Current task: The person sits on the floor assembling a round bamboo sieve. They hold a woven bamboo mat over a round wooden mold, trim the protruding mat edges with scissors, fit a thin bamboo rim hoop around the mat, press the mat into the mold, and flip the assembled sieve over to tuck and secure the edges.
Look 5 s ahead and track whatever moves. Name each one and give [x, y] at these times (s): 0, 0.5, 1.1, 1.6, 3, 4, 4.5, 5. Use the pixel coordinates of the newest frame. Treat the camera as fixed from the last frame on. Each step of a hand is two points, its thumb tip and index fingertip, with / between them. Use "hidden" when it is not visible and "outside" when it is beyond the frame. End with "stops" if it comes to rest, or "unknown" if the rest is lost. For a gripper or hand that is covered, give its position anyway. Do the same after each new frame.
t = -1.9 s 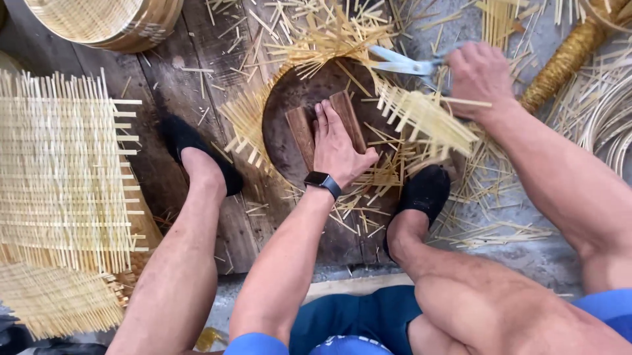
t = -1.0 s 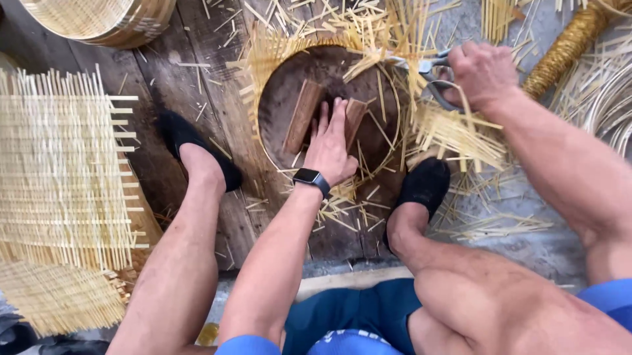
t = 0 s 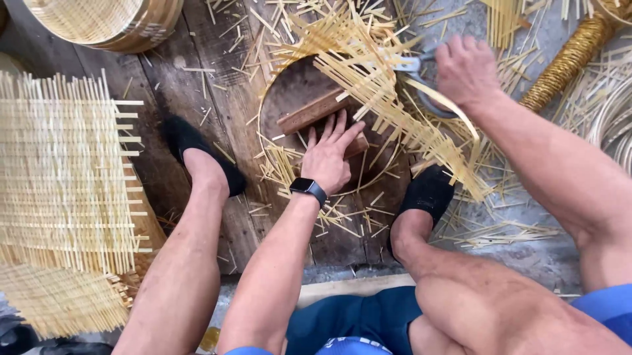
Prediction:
large grey metal scissors: [415, 64] [411, 65] [399, 65] [404, 64] [513, 38] [502, 50] stops
round dark wooden mold: [328, 123] [331, 125] [329, 123] [327, 126] [338, 117] [354, 134] [352, 131] [351, 114]
round woven bamboo sieve: [328, 123] [331, 125] [329, 123] [327, 126] [338, 117] [354, 134] [353, 131] [352, 114]
left hand: [339, 162]/[361, 123] [333, 166]/[362, 141] [364, 109]/[299, 110] [369, 131]/[312, 101] [336, 46]/[326, 43] [295, 98]/[289, 98] [289, 131]/[285, 139] [306, 158]/[303, 165]
right hand: [426, 68]/[445, 59] [428, 72]/[442, 55] [436, 69]/[438, 54] [436, 71]/[442, 61] [491, 76]/[538, 54] [417, 143]/[419, 143] [416, 146]/[420, 148] [417, 131]/[420, 132]

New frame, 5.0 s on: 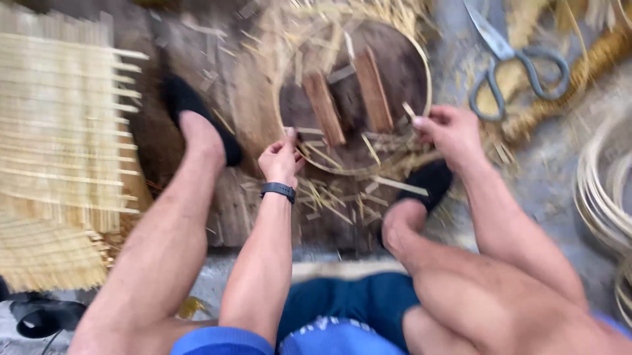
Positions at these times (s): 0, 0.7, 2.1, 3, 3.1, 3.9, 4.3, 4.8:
round dark wooden mold: [354, 97] [354, 84] [378, 92] [340, 77] stops
round woven bamboo sieve: [354, 97] [352, 84] [276, 44] [338, 54] [345, 30] outside outside outside
square woven bamboo mat: [59, 120] [59, 120] [59, 120] [59, 120] [59, 120] [59, 120] [59, 120] outside
left hand: [301, 138]/[297, 145] [320, 146]/[323, 151] outside/[159, 50] [369, 150]/[377, 121] [327, 132]/[337, 113] outside [160, 38]/outside outside
right hand: [417, 122]/[420, 123] [404, 102]/[416, 82] [413, 141]/[406, 120] [398, 165]/[395, 157] [401, 166]/[397, 159] [404, 167]/[399, 160] [401, 166]/[396, 159] [399, 156]/[396, 150]

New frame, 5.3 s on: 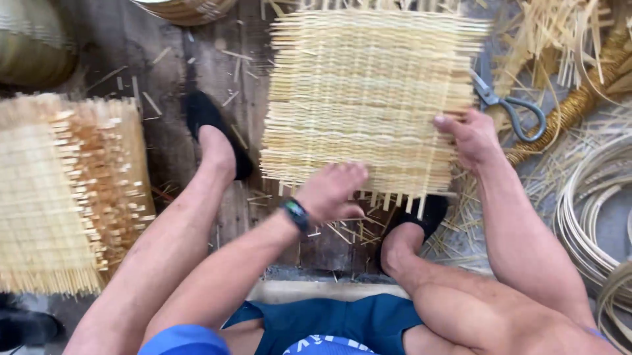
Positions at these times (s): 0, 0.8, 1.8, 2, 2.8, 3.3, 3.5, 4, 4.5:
square woven bamboo mat: [367, 104] [369, 86] [362, 120] [362, 120] [362, 120] [362, 120] [362, 120] [362, 118] [360, 114]
thin bamboo rim hoop: hidden hidden [490, 113] [445, 141] [379, 137] [353, 102] [357, 101] [363, 112] [361, 107]
left hand: [357, 200]/[366, 163] [297, 107]/[286, 98] [353, 39]/[366, 73] [307, 82]/[308, 123] [258, 82]/[274, 106] [243, 90]/[262, 88] [269, 96]/[272, 89] [293, 114]/[288, 109] [295, 112]/[291, 107]
right hand: [437, 118]/[439, 111] [540, 84]/[550, 79] outside [598, 42]/[618, 82] [515, 91]/[503, 66] [459, 104]/[467, 72] [439, 104]/[444, 75] [437, 99]/[443, 90] [433, 94]/[441, 93]

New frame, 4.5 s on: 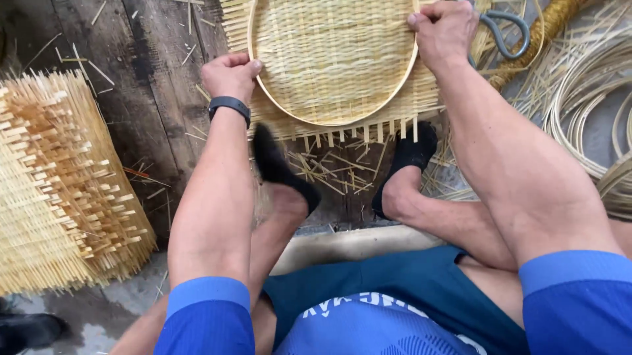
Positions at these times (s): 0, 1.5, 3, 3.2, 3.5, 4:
square woven bamboo mat: [333, 51] [348, 36] [350, 15] [346, 20] [345, 33] [342, 45]
thin bamboo rim hoop: [333, 43] hidden [347, 19] [346, 25] [345, 33] [341, 48]
left hand: [256, 60]/[250, 54] outside outside outside outside outside
right hand: [412, 16]/[421, 14] [326, 125]/[316, 75] outside outside outside outside

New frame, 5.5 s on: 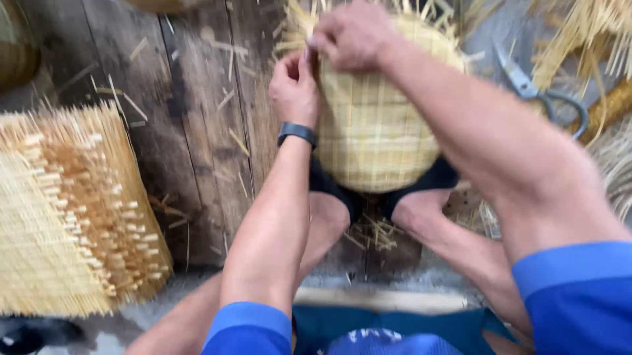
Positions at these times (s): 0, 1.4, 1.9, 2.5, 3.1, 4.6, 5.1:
large grey metal scissors: [533, 95] [533, 95] [533, 95] [533, 95] [533, 95] [469, 123] [469, 98]
round dark wooden mold: hidden hidden [417, 64] [381, 108] [397, 118] [381, 127] [387, 122]
square woven bamboo mat: [380, 104] [383, 92] [414, 78] [380, 114] [394, 121] [379, 126] [385, 122]
left hand: [304, 59]/[299, 65] [306, 101]/[299, 106] [259, 72]/[281, 73] [382, 119]/[325, 106] [379, 131]/[351, 91] [401, 155]/[383, 87] [403, 155]/[384, 88]
right hand: [315, 47]/[326, 50] [474, 139]/[483, 126] [575, 61]/[518, 68] [392, 117]/[388, 63] [418, 121]/[424, 84] [478, 145]/[488, 134] [482, 113]/[492, 112]

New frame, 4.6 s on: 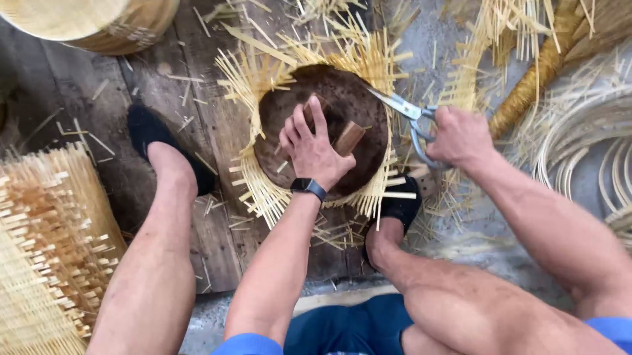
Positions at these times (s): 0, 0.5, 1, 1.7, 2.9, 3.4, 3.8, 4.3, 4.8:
large grey metal scissors: [417, 114] [412, 90] [401, 94] [376, 76] [394, 84] [381, 85] [374, 82] [374, 80] [373, 74]
left hand: [351, 158]/[312, 96] [354, 157]/[311, 98] [343, 170]/[323, 100] [359, 148]/[283, 127] [365, 130]/[297, 113] [365, 149]/[305, 105] [358, 165]/[317, 104] [344, 177]/[332, 110] [335, 166]/[342, 116]
right hand: [432, 134]/[442, 121] [431, 101]/[441, 98] [421, 102]/[436, 87] [403, 84]/[415, 79] [407, 91]/[426, 84] [394, 82]/[415, 82] [403, 75]/[413, 80] [393, 72]/[406, 75] [397, 86]/[406, 70]

